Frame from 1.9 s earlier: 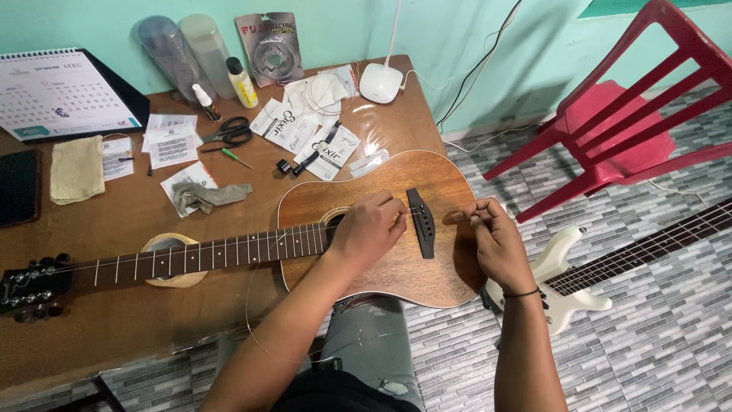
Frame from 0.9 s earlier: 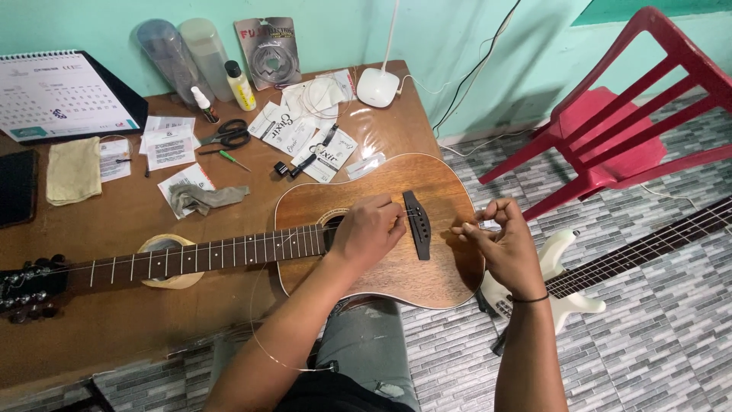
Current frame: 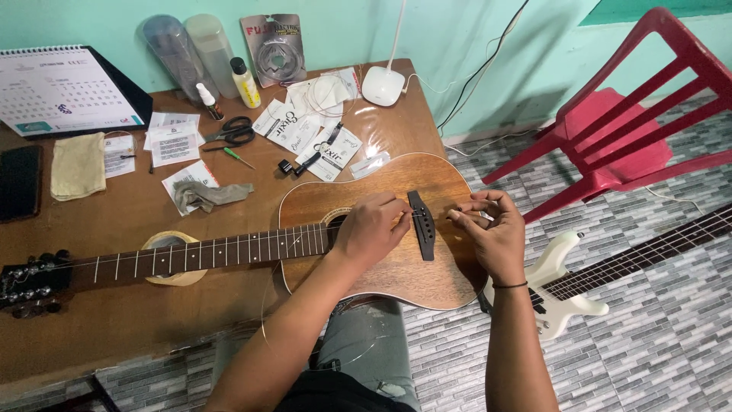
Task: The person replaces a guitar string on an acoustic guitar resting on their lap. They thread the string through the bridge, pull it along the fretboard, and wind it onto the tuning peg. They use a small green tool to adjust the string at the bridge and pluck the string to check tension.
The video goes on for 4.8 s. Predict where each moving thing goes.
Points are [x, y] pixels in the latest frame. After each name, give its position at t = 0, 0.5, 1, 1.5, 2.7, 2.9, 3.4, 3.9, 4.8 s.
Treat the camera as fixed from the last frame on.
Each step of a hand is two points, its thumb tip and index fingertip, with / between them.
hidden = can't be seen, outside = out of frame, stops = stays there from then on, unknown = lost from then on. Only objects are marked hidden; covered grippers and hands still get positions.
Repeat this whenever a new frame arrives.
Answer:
thin metal guitar string: [265, 292] [269, 290] [276, 297] [274, 285] [268, 295] [268, 293] [289, 241] [277, 239] [271, 244]
left hand: [407, 215]/[405, 217] [412, 210]/[409, 211] [419, 208]/[417, 208] [408, 214]/[405, 214] [401, 219]/[397, 219] [399, 219]/[396, 219] [343, 240]/[343, 239] [281, 241]/[281, 240] [251, 248]/[251, 247]
right hand: [452, 213]/[472, 195] [439, 208]/[450, 203] [435, 211]/[447, 207] [427, 218]/[437, 213] [430, 220]/[435, 218] [430, 221]/[437, 221] [430, 222]/[436, 219] [444, 199]/[453, 203] [333, 238]/[329, 227]

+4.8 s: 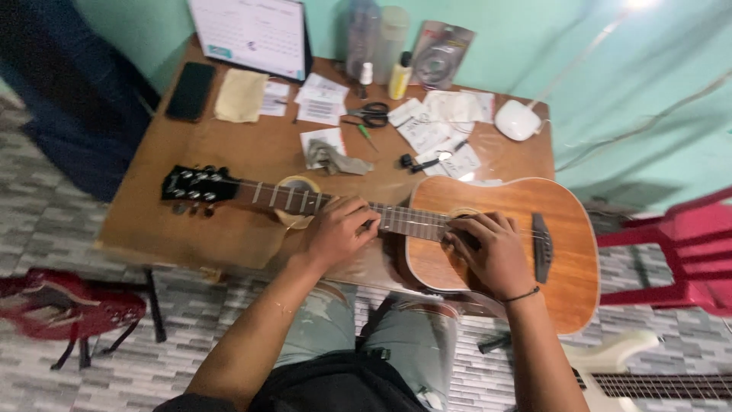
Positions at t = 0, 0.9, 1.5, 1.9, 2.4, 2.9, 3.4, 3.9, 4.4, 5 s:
thin metal guitar string: [395, 223] [233, 205] [194, 193] [174, 194] [171, 198] [168, 202] [163, 197] [173, 189] [155, 197] [161, 208]
left hand: [378, 220]/[376, 219] [183, 204]/[187, 203] [161, 198]/[160, 182] [156, 198]/[161, 189] [163, 203]/[164, 192] [158, 198]/[165, 195] [156, 195]/[164, 192] [178, 192]/[186, 186] [157, 204]/[153, 196] [156, 215]/[157, 209]
right hand: [451, 240]/[451, 229] [260, 211]/[263, 207] [208, 190]/[209, 190] [187, 190]/[190, 191] [178, 199]/[181, 202] [178, 198]/[171, 203] [161, 198]/[163, 197] [150, 187]/[151, 185] [165, 198]/[157, 197] [177, 214]/[166, 209]

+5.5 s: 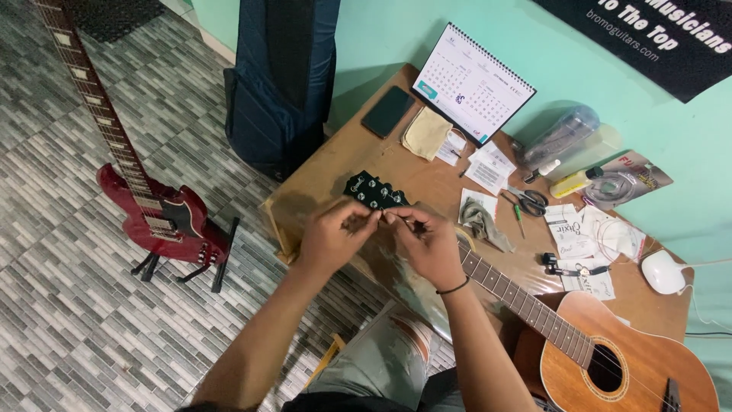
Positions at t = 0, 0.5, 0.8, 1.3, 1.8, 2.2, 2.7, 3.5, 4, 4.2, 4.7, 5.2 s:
thin metal guitar string: [383, 215] [381, 217] [382, 219] [384, 214] [378, 219] [370, 216] [377, 223] [398, 213] [414, 225] [443, 223] [485, 261] [525, 288]
left hand: [379, 218]/[369, 219] [374, 213]/[382, 209] [372, 212]/[379, 212] [373, 213]/[381, 210] [376, 220]/[375, 210] [366, 216]/[371, 213] [376, 223]/[375, 221] [361, 169]/[358, 168] [388, 169]/[388, 169] [419, 172]/[421, 172] [427, 183]/[424, 189] [475, 190]/[473, 178]
right hand: [392, 223]/[388, 213] [391, 220]/[386, 215] [388, 227]/[385, 222] [386, 224]/[389, 219] [379, 218]/[379, 214] [375, 219]/[372, 219] [377, 220]/[373, 226] [409, 217]/[406, 221] [423, 226]/[415, 228] [458, 225]/[447, 225] [542, 288]/[519, 281] [544, 294]/[517, 283]

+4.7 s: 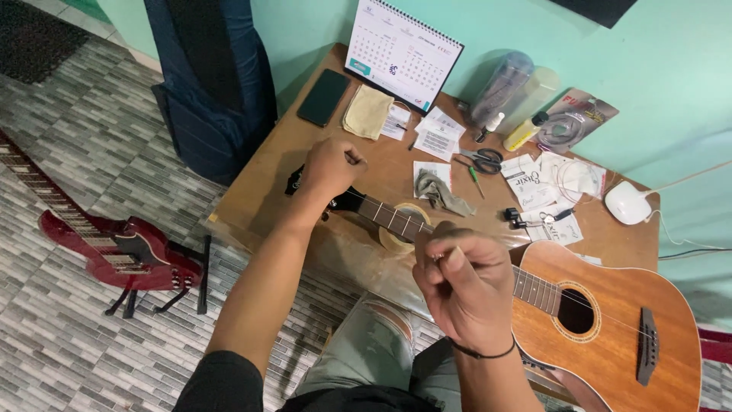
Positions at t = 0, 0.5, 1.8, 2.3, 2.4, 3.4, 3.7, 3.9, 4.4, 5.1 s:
thin metal guitar string: [421, 235] [432, 261] [492, 313] [497, 266] [510, 275] [505, 284] [495, 279] [508, 285] [600, 336] [601, 335]
left hand: [365, 165]/[362, 171] [378, 167]/[380, 154] [328, 211]/[332, 208] [399, 209]/[380, 195] [426, 224]/[406, 198] [419, 248]/[417, 225] [408, 254]/[408, 248] [424, 262]/[421, 253] [603, 344]/[626, 331] [591, 335]/[583, 329]
right hand: [449, 257]/[429, 254] [448, 264]/[426, 256] [506, 324]/[500, 323] [683, 353]/[685, 353] [671, 352]/[674, 352] [632, 344]/[632, 338] [640, 343]/[642, 337] [637, 343]/[639, 340] [612, 352]/[613, 344] [623, 343]/[622, 337]

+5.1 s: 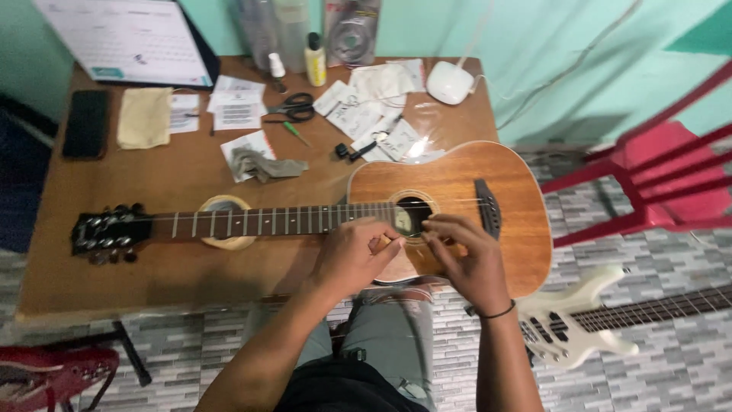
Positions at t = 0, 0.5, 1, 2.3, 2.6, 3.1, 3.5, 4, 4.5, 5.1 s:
thin metal guitar string: [409, 237] [343, 239] [315, 240] [483, 220] [483, 208] stops
small green screwdriver: [294, 132] [294, 132] [298, 131] [522, 238] [516, 238] [500, 234] [495, 231] [490, 226] [481, 224] [483, 240]
left hand: [402, 241]/[397, 238] [336, 241]/[334, 241] [304, 249]/[305, 247] [479, 222]/[474, 219] [480, 217]/[479, 212] [479, 215]/[481, 212] [476, 213]/[485, 208] [474, 213]/[482, 208] [478, 211]/[479, 209] [475, 210]/[475, 209]
right hand: [427, 235]/[424, 230] [318, 147]/[319, 143] [301, 138]/[308, 125] [518, 235]/[523, 230] [509, 231]/[516, 230] [496, 232]/[497, 231] [484, 230]/[493, 230] [480, 232]/[491, 225] [475, 243]/[476, 230] [481, 256]/[484, 242]

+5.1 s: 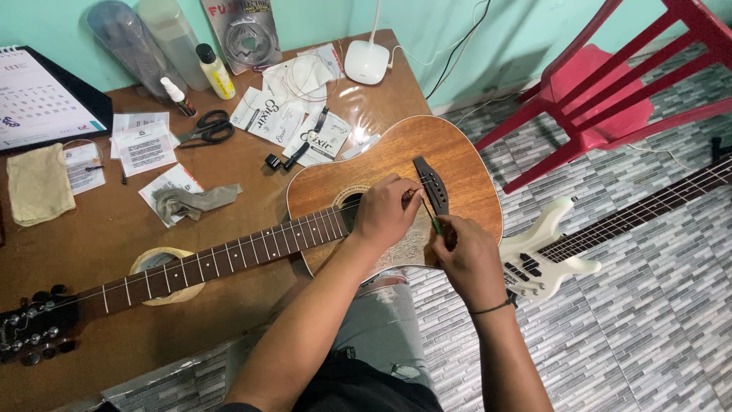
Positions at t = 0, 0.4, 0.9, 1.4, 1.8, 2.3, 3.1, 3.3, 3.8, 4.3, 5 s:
thin metal guitar string: [423, 190] [421, 188] [419, 187] [419, 187] [420, 186] [421, 192] [421, 197] [421, 199] [417, 197] [424, 192] [444, 183]
small green screwdriver: [433, 220] [447, 209] [437, 211] [436, 205] [438, 207] [431, 203] [428, 203] [426, 205] [428, 201] [456, 188] [488, 180]
right hand: [435, 236]/[435, 221] [452, 223]/[455, 216] [433, 223]/[438, 208] [439, 218]/[435, 211] [437, 223]/[431, 217] [428, 222]/[421, 216] [419, 218]/[418, 207] [414, 223]/[415, 211] [410, 222]/[413, 209] [434, 188]/[435, 177] [476, 169]/[477, 170]

